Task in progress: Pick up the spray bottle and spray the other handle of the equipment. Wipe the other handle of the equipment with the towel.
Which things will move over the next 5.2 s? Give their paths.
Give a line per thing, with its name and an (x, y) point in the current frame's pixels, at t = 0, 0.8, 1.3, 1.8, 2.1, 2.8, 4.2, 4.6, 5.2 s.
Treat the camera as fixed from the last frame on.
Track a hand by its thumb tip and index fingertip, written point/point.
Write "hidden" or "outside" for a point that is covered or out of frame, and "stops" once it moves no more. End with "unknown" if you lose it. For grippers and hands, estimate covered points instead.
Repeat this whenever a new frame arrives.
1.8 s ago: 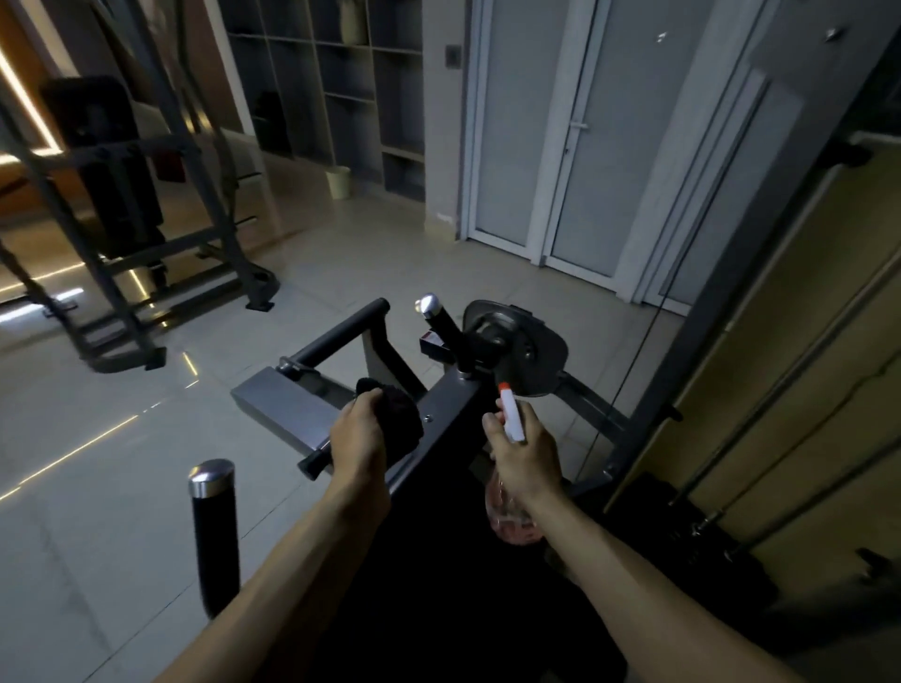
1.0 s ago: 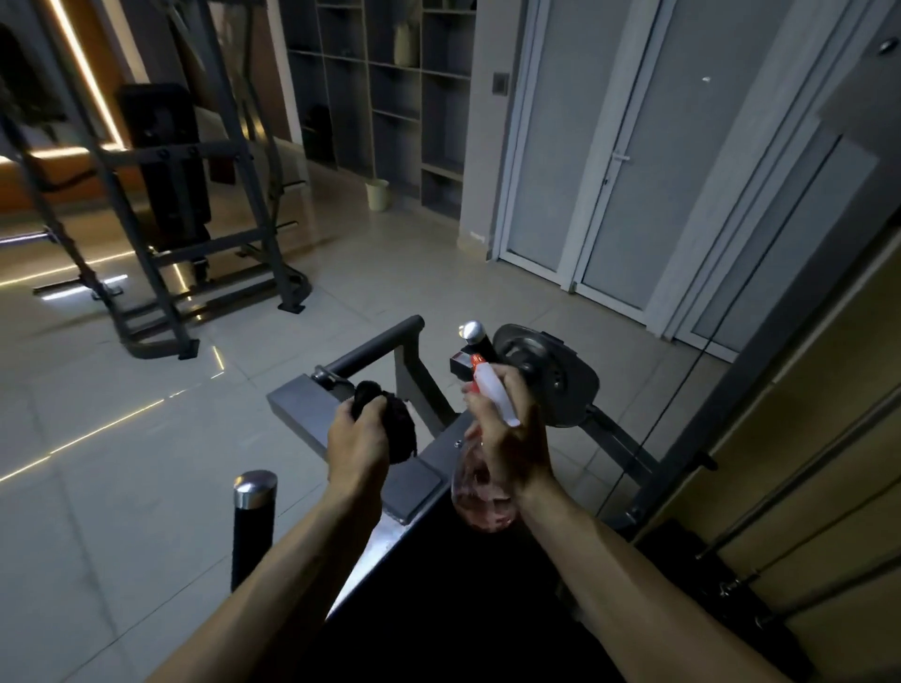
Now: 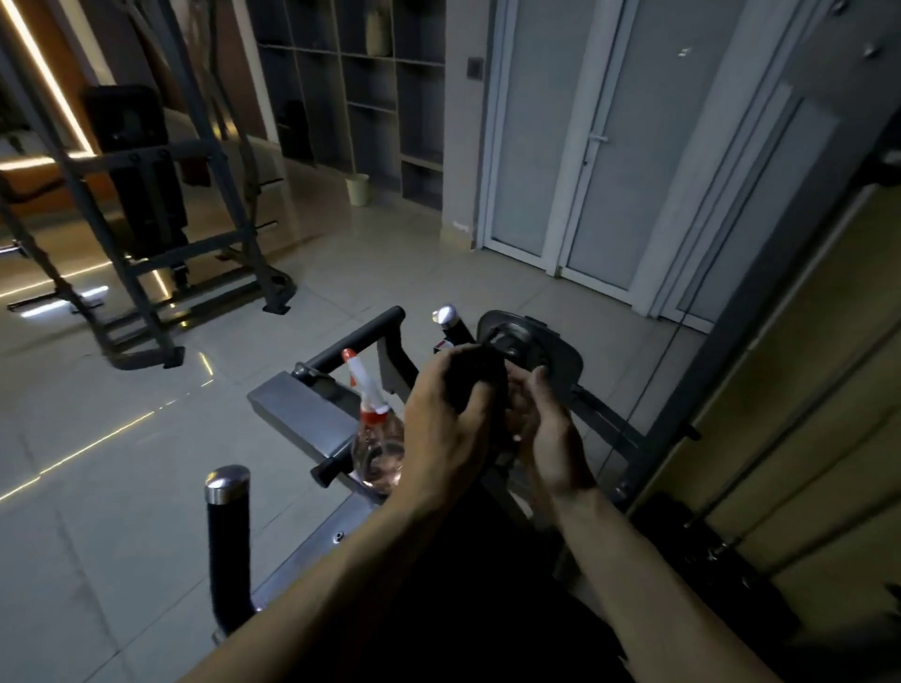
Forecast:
black towel: (476, 383) (470, 336) (490, 372) (476, 352) (484, 374) (498, 301) (432, 309) (464, 375) (433, 373)
left hand: (487, 379)/(488, 350) (446, 319)/(446, 319) (449, 313)/(444, 321) (445, 310)/(441, 322) (443, 313)/(445, 315) (451, 280)/(445, 278) (426, 308)/(448, 307) (448, 365)/(459, 364) (417, 367)/(431, 365)
right hand: (540, 368)/(496, 363) (478, 347)/(469, 317) (500, 378)/(492, 363) (469, 365)/(471, 359) (484, 374)/(484, 365) (493, 316)/(495, 321) (480, 384)/(490, 388) (483, 398)/(483, 403) (447, 348)/(426, 359)

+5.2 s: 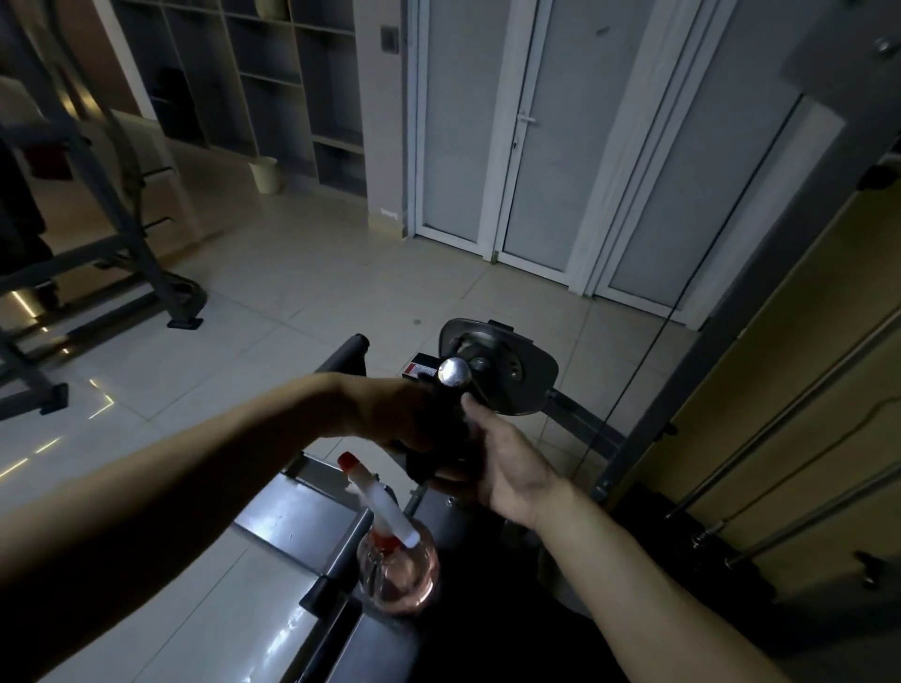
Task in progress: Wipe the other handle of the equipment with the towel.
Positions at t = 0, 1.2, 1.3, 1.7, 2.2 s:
black towel: (445, 444) (484, 451) (477, 424) (502, 431) (463, 358)
left hand: (424, 438)/(440, 433) (461, 367)/(467, 355) (456, 366)/(463, 355) (461, 369)/(466, 359) (427, 374)/(446, 375)
right hand: (460, 410)/(431, 423) (479, 438)/(491, 444) (478, 416)/(486, 427) (509, 409)/(506, 409) (477, 328)/(472, 338)

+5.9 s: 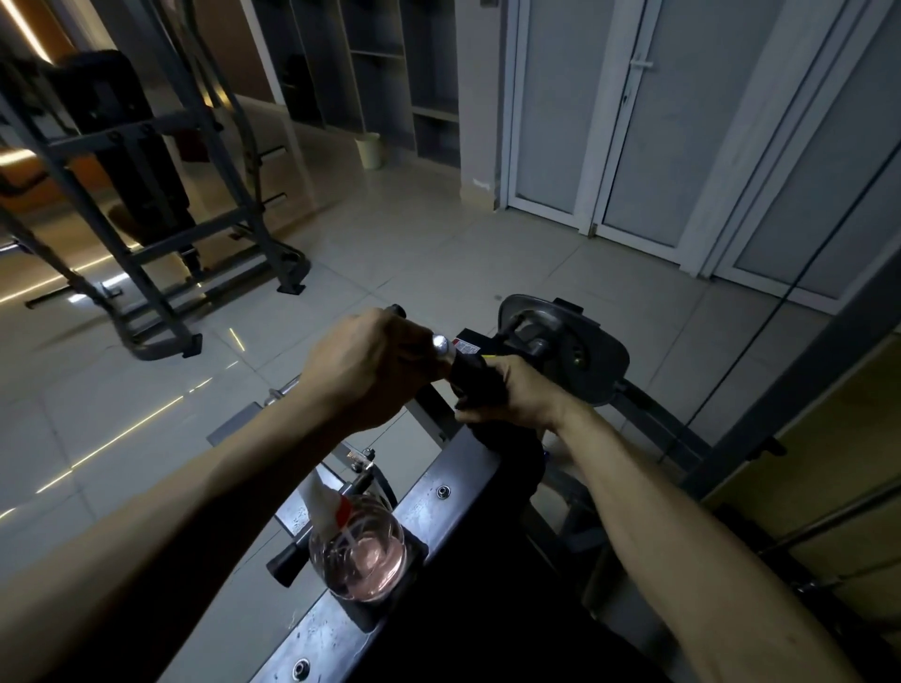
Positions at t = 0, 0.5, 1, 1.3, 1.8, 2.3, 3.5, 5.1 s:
black towel: (479, 383) (491, 397) (480, 383) (484, 395) (489, 384) (467, 378) (433, 333) hidden
right hand: (453, 409)/(461, 387) (473, 440)/(463, 414) (460, 396)/(481, 378) (468, 415)/(493, 373) (494, 407)/(487, 410) (479, 395)/(474, 332) (430, 313)/(424, 313) unknown

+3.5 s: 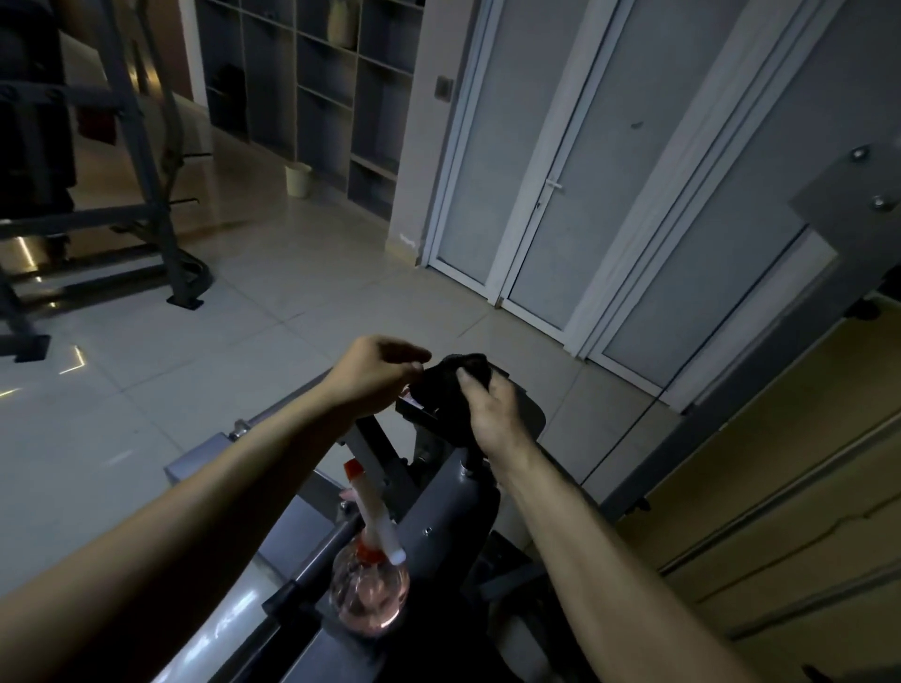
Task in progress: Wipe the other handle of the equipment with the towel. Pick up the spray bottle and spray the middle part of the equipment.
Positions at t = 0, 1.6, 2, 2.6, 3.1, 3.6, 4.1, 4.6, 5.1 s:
pink spray bottle with white and red nozzle: (370, 558) (370, 558) (333, 529) outside (139, 616) (136, 632) (68, 616) (206, 528) (399, 553)
black towel: (453, 390) hidden (97, 524) outside (66, 505) (182, 446) (145, 407) (271, 416) (360, 426)

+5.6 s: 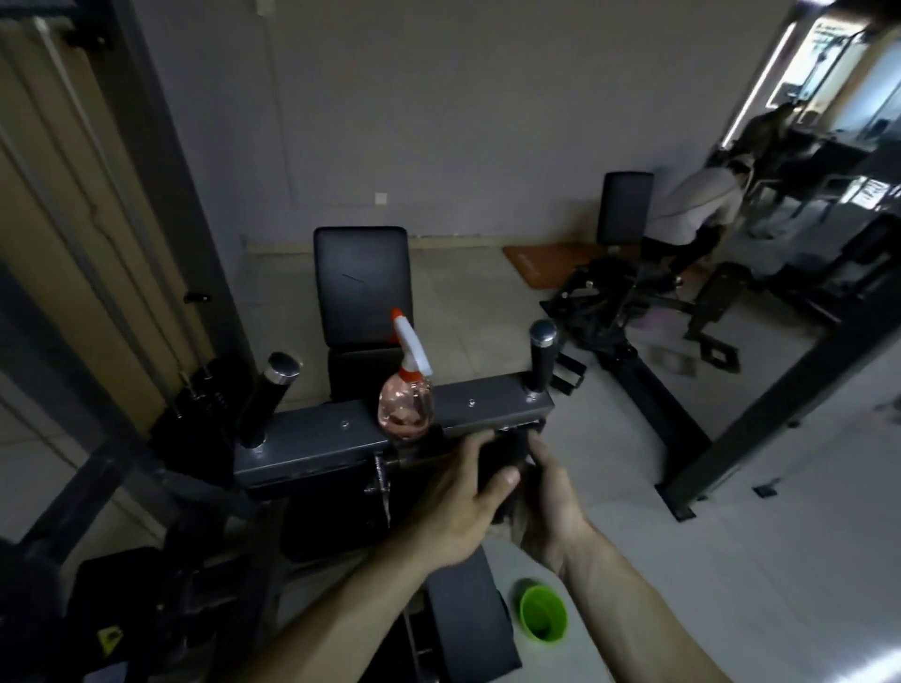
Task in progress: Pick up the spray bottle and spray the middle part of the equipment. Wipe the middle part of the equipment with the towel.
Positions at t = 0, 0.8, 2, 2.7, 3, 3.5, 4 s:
black towel: (505, 465) (458, 435) (456, 429) (471, 457) (469, 456) (499, 484) (456, 428)
left hand: (510, 465)/(497, 432) (461, 504)/(431, 453) (480, 509)/(447, 443) (480, 514)/(447, 450) stops
right hand: (521, 439)/(477, 461) (457, 430)/(455, 431) (460, 423)/(452, 443) (474, 446)/(461, 456) (471, 440)/(459, 453) (492, 475)/(497, 467) (454, 423)/(451, 437)

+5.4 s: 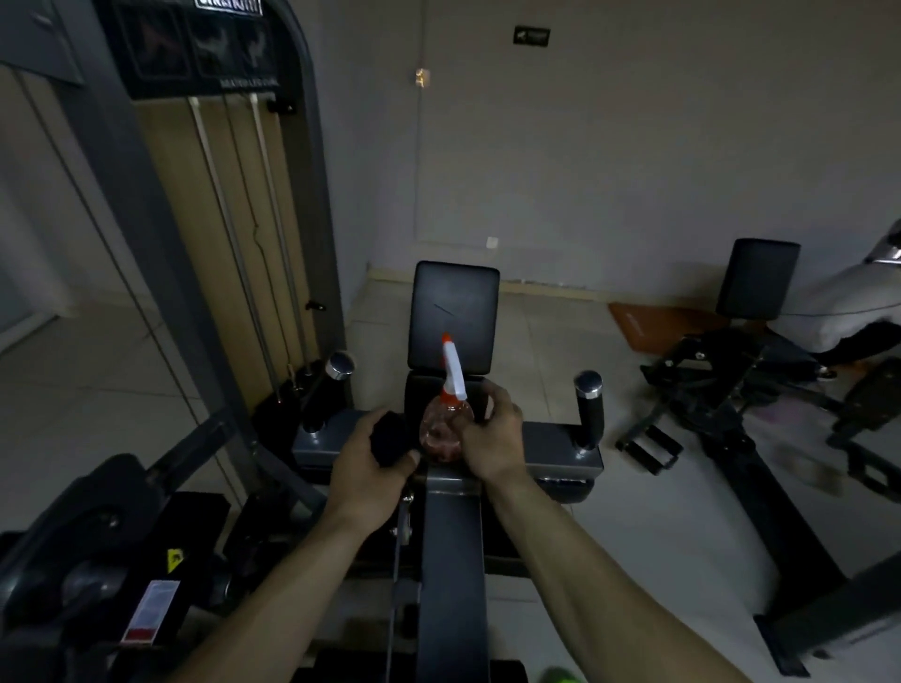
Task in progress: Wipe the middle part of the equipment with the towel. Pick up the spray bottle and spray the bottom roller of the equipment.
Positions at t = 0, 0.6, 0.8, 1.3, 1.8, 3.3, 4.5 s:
pink spray bottle with white and red nozzle: (448, 410) (525, 551) outside outside outside outside outside
black towel: (391, 438) (420, 538) outside outside outside outside outside
left hand: (416, 455)/(395, 408) (461, 552)/(434, 493) outside/(469, 681) outside outside outside outside
right hand: (450, 413)/(473, 390) (508, 546)/(522, 527) outside outside outside outside outside

